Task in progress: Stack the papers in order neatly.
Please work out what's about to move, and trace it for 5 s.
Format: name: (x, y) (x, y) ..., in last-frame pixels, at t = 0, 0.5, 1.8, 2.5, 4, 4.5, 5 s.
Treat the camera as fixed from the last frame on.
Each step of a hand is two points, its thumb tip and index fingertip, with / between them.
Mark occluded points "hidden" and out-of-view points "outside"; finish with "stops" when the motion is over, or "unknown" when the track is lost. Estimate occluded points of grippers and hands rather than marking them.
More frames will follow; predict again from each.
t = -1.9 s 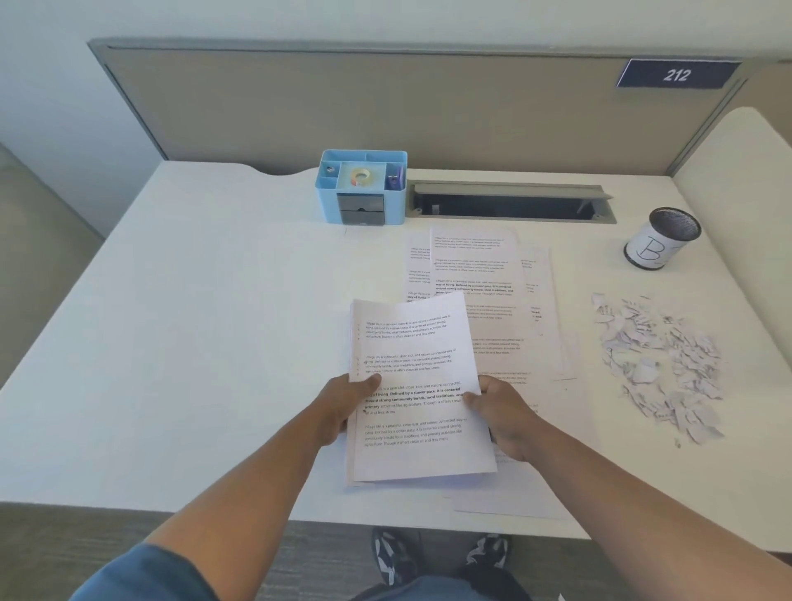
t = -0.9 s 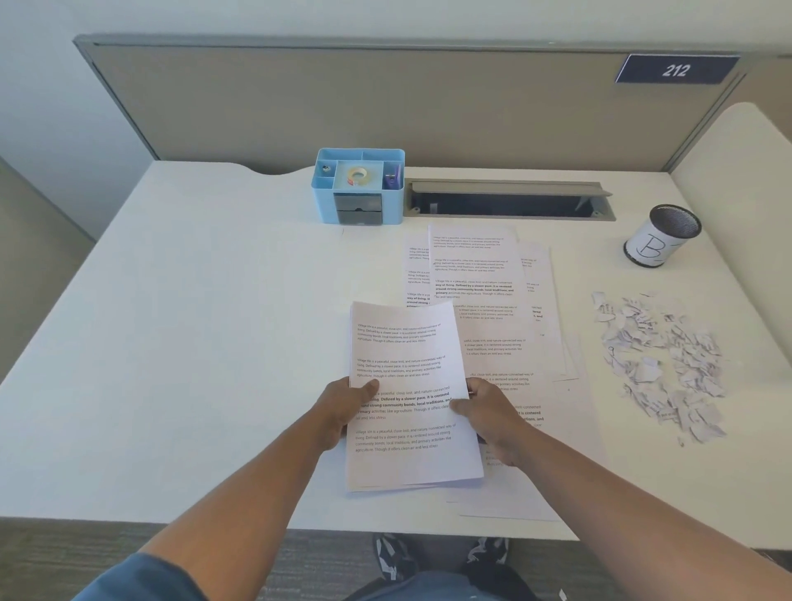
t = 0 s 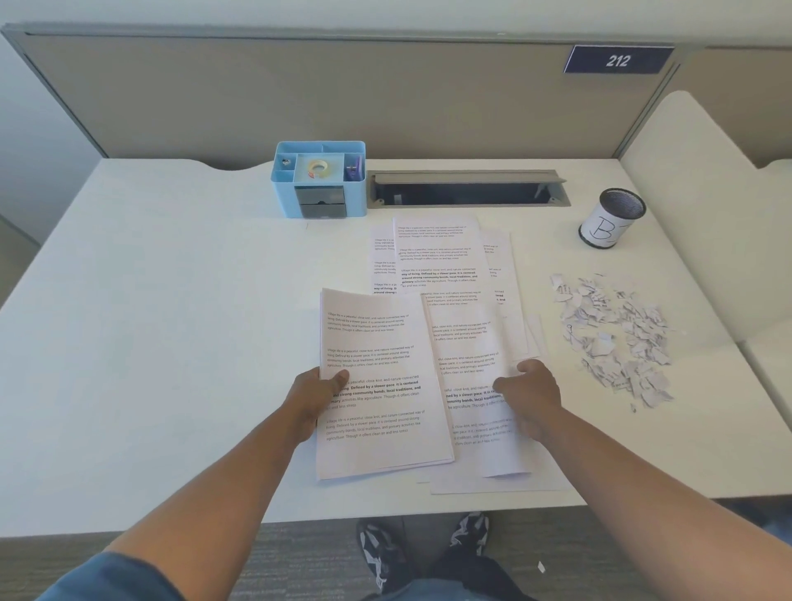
stack of printed papers: (380, 383) (380, 383) (381, 383) (379, 391) (382, 384) (375, 382) (323, 342)
printed paper sheet: (469, 384) (475, 384) (506, 339) (388, 367) (379, 377) (389, 369) (337, 330)
left hand: (346, 374)/(347, 373) (347, 374)/(346, 374) (347, 374)/(347, 374) (340, 348)/(355, 373) (351, 372)/(349, 373) (345, 374)/(345, 375) (293, 337)/(292, 339)
right hand: (499, 387)/(519, 368) (494, 383)/(521, 365) (571, 330)/(563, 344) (451, 373)/(435, 367) (485, 354)/(486, 340) (495, 324)/(492, 312) (488, 296)/(486, 285)

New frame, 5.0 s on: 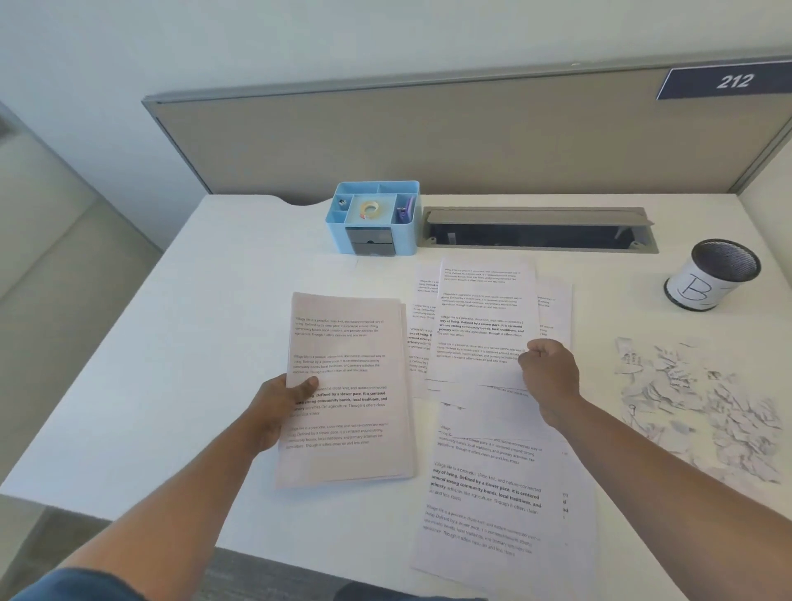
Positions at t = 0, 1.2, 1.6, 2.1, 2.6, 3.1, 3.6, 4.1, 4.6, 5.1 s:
stack of printed papers: (348, 388) (345, 364) (346, 375) (350, 372) (352, 372) (347, 369) (392, 373) (421, 395) stops
printed paper sheet: (348, 388) (345, 364) hidden hidden hidden hidden hidden hidden hidden hidden
printed paper sheet: (485, 323) (477, 300) (401, 310) (335, 353) (338, 362) (342, 367) (391, 372) (421, 394) stops
printed paper sheet: hidden hidden (517, 345) (517, 345) (517, 345) (517, 345) (517, 345) (515, 349) (520, 334) (554, 317)
left hand: (318, 381)/(320, 380) (322, 355)/(325, 357) (325, 357)/(326, 360) (323, 347)/(326, 359) (325, 357)/(327, 360) (320, 354)/(324, 357) (359, 364)/(369, 364) (392, 380)/(393, 381) stops
right hand: (529, 360)/(530, 345) (538, 347)/(531, 349) (457, 354)/(450, 346) (389, 389)/(386, 377) (376, 410)/(380, 391) (457, 379)/(475, 362) (542, 388)/(568, 380) (544, 370)/(570, 363) (564, 355)/(555, 353) (617, 337)/(601, 334)

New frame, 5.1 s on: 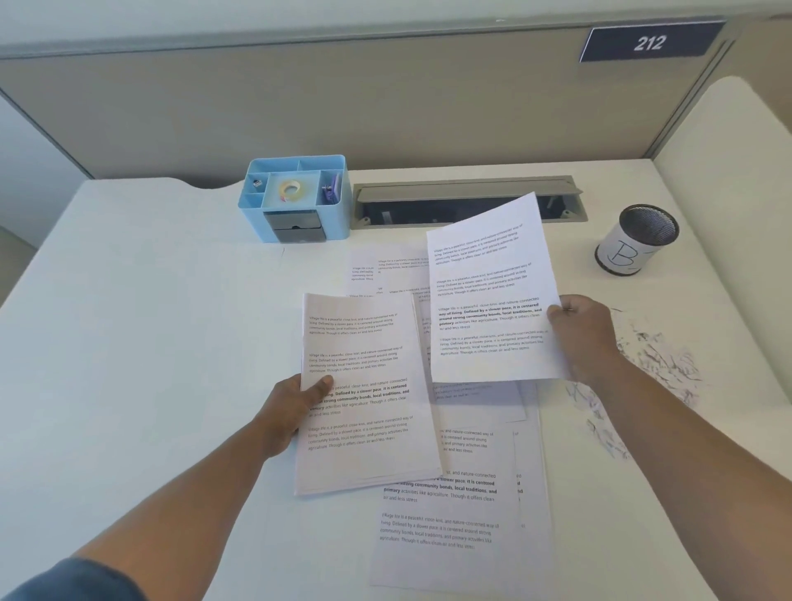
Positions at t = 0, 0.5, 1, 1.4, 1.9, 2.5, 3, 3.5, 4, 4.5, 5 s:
stack of printed papers: (366, 392) (355, 403) (368, 391) (367, 389) (354, 369) (418, 358) (485, 338) (485, 325) (476, 332) stops
printed paper sheet: (495, 295) (416, 362) (371, 381) (368, 387) (356, 368) (418, 356) (484, 338) (485, 326) (475, 333) stops
printed paper sheet: (402, 269) (402, 269) (402, 269) (402, 269) (402, 269) (402, 269) (402, 269) (402, 269) (402, 295) (402, 276) (379, 238)
left hand: (334, 380)/(336, 383) (326, 363)/(337, 380) (336, 373)/(337, 381) (337, 382)/(337, 381) (319, 373)/(322, 362) (379, 361)/(383, 349) (366, 336)/(342, 330) (403, 313)/(368, 303) (397, 304)/(384, 303) (382, 276)/(376, 287) (359, 222)/(365, 211)
right hand: (556, 311)/(542, 309) (467, 370)/(460, 369) (425, 388)/(416, 389) (419, 392)/(410, 393) (412, 374)/(434, 355) (461, 371)/(455, 352) (520, 353)/(515, 337) (517, 337)/(512, 321) (505, 340)/(500, 326) (511, 340)/(507, 324) (511, 342)/(509, 324)

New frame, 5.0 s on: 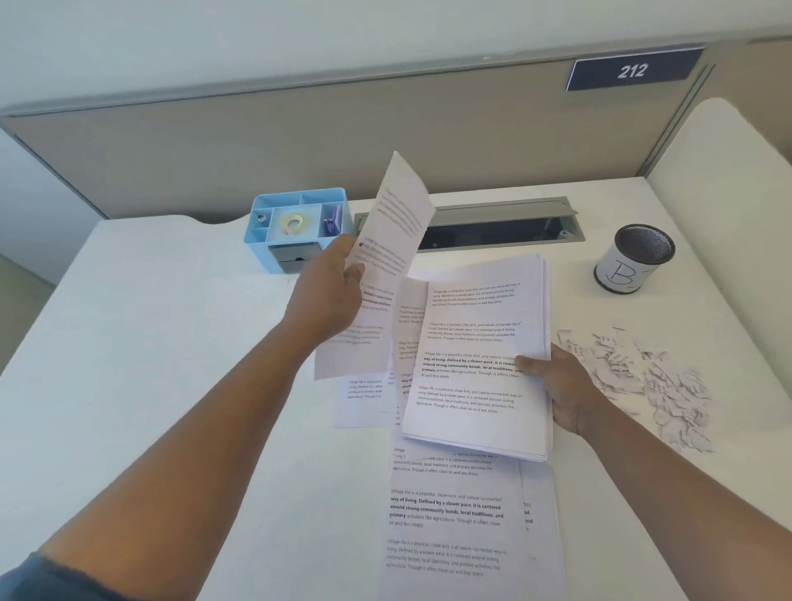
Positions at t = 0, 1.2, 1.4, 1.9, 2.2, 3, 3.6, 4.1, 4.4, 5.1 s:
stack of printed papers: (480, 356) (456, 379) (449, 381) (438, 381) (438, 385) (440, 344) (443, 347) (443, 333) (459, 350) (456, 345)
printed paper sheet: (377, 273) (431, 433) (432, 444) (423, 444) (424, 445) (417, 392) (415, 388) (412, 362) (439, 357) (442, 322)
printed paper sheet: (364, 397) (364, 397) (364, 397) (364, 397) (364, 397) (364, 397) (364, 397) (364, 397) (364, 397) (365, 309)
left hand: (358, 258)/(363, 246) (373, 353)/(379, 347) (380, 358)/(390, 357) (381, 373)/(385, 359) (391, 380)/(388, 359) (404, 349)/(394, 328) (402, 366)/(399, 342) (401, 362)/(397, 343) (402, 354)/(385, 353) (367, 343)/(354, 345)
right hand: (514, 366)/(511, 348) (486, 382)/(480, 357) (484, 389)/(474, 360) (492, 359)/(463, 360) (474, 394)/(472, 365) (471, 373)/(468, 351) (467, 373)/(471, 352) (468, 361)/(467, 350) (487, 366)/(483, 352) (480, 359)/(478, 345)

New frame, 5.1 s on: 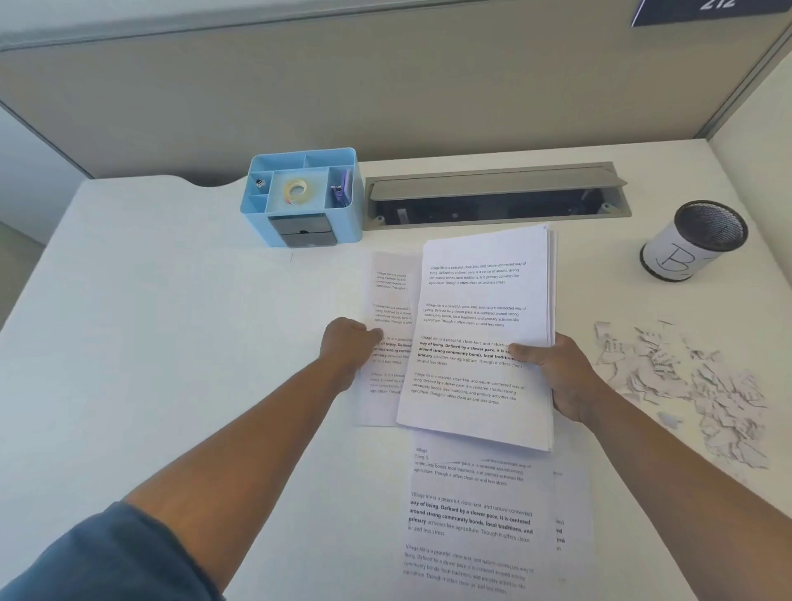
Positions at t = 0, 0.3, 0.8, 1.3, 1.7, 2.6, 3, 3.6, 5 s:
stack of printed papers: (480, 337) (476, 341) (475, 341) (481, 350) (478, 367) (436, 373) (425, 344) (429, 359) (412, 388)
printed paper sheet: (390, 337) (390, 332) (362, 307) (367, 329) (398, 385) (435, 425) (421, 400) (422, 417) (407, 441)
left hand: (379, 331)/(365, 334) (376, 328)/(365, 335) (321, 274)/(327, 266) (314, 299)/(317, 293) (346, 349)/(355, 334) (370, 372)/(370, 339) (352, 370)/(360, 334) (367, 389)/(381, 357) (364, 409)/(368, 382)
right hand: (507, 355)/(504, 338) (503, 357)/(500, 339) (500, 354)/(500, 338) (498, 365)/(494, 344) (504, 362)/(493, 347) (480, 377)/(473, 357) (465, 373)/(459, 355) (458, 394)/(458, 360) (442, 413)/(440, 389)

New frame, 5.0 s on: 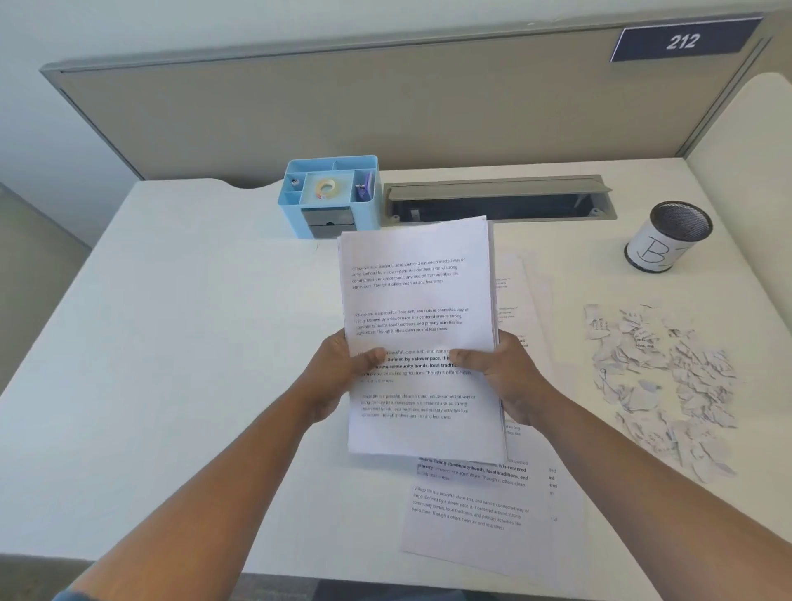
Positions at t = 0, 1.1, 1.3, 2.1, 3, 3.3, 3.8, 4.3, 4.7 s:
stack of printed papers: (423, 341) (343, 364) (342, 365) (343, 365) (333, 374) (338, 371) (343, 369) (336, 367) (334, 367)
printed paper sheet: (423, 341) (343, 364) (342, 365) (343, 365) hidden hidden hidden hidden hidden
printed paper sheet: (515, 316) (482, 334) (487, 335) (492, 337) (382, 333) (355, 354) (339, 365) stops
left hand: (383, 355)/(386, 337) (304, 366)/(310, 353) (305, 364)/(311, 354) (305, 364)/(311, 353) (300, 363)/(311, 352) (295, 341)/(312, 346) (309, 358)/(313, 352) (304, 344)/(311, 350) (276, 333)/(308, 346)
right hand: (449, 359)/(447, 343) (488, 361)/(515, 341) (492, 375)/(534, 351) (516, 376)/(539, 362) (428, 372)/(421, 364) (401, 385)/(395, 376) (384, 393)/(377, 385) (382, 397)/(377, 378) (390, 397)/(376, 362)

